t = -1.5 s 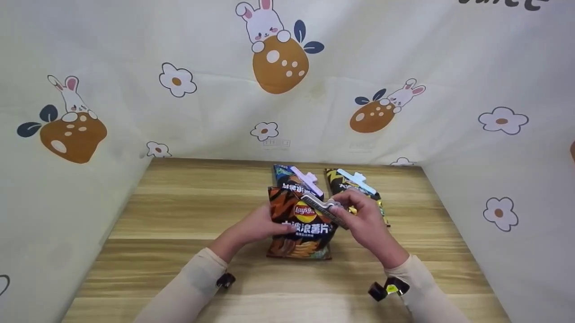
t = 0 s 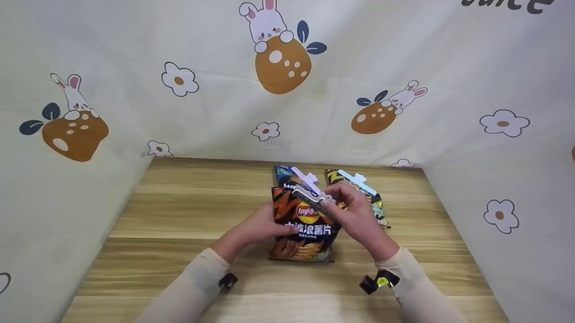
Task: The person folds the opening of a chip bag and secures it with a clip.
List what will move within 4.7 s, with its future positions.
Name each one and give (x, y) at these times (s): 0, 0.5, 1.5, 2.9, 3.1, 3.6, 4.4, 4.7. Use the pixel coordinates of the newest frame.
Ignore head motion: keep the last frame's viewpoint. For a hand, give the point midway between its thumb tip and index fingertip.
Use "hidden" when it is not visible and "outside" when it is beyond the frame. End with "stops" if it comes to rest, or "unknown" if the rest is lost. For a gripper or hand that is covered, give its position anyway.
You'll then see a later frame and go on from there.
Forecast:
orange and black chip bag: (304, 225) (304, 227) (305, 226) (300, 202) (299, 202) (295, 199) (277, 192) (267, 187)
silver metal bag clip: (315, 201) (316, 201) (322, 198) (312, 174) (311, 173) (309, 172) (291, 165) (281, 162)
left hand: (296, 220) (297, 232) (292, 238) (281, 223) (279, 222) (275, 218) (256, 213) (248, 207)
right hand: (317, 201) (317, 201) (322, 194) (312, 169) (310, 169) (309, 167) (291, 161) (283, 161)

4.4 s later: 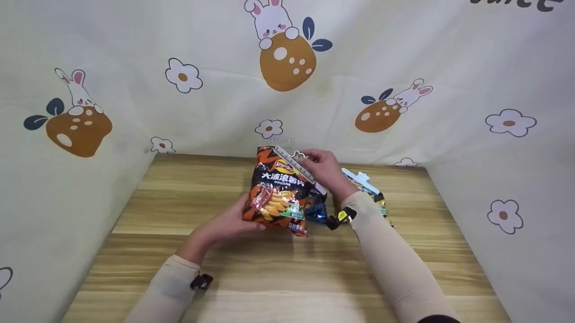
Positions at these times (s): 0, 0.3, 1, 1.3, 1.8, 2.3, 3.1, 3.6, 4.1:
orange and black chip bag: (280, 190) (270, 185) (255, 181) (249, 180) (239, 176) (234, 174) (233, 185) (232, 190) (231, 190)
silver metal bag clip: (295, 162) (285, 159) (269, 156) (263, 156) (255, 151) (250, 149) (247, 160) (244, 166) (245, 168)
left hand: (259, 210) (251, 204) (234, 201) (229, 201) (218, 198) (215, 196) (216, 205) (215, 212) (213, 210)
right hand: (294, 159) (286, 159) (273, 158) (267, 161) (262, 159) (254, 160) (249, 174) (246, 183) (247, 186)

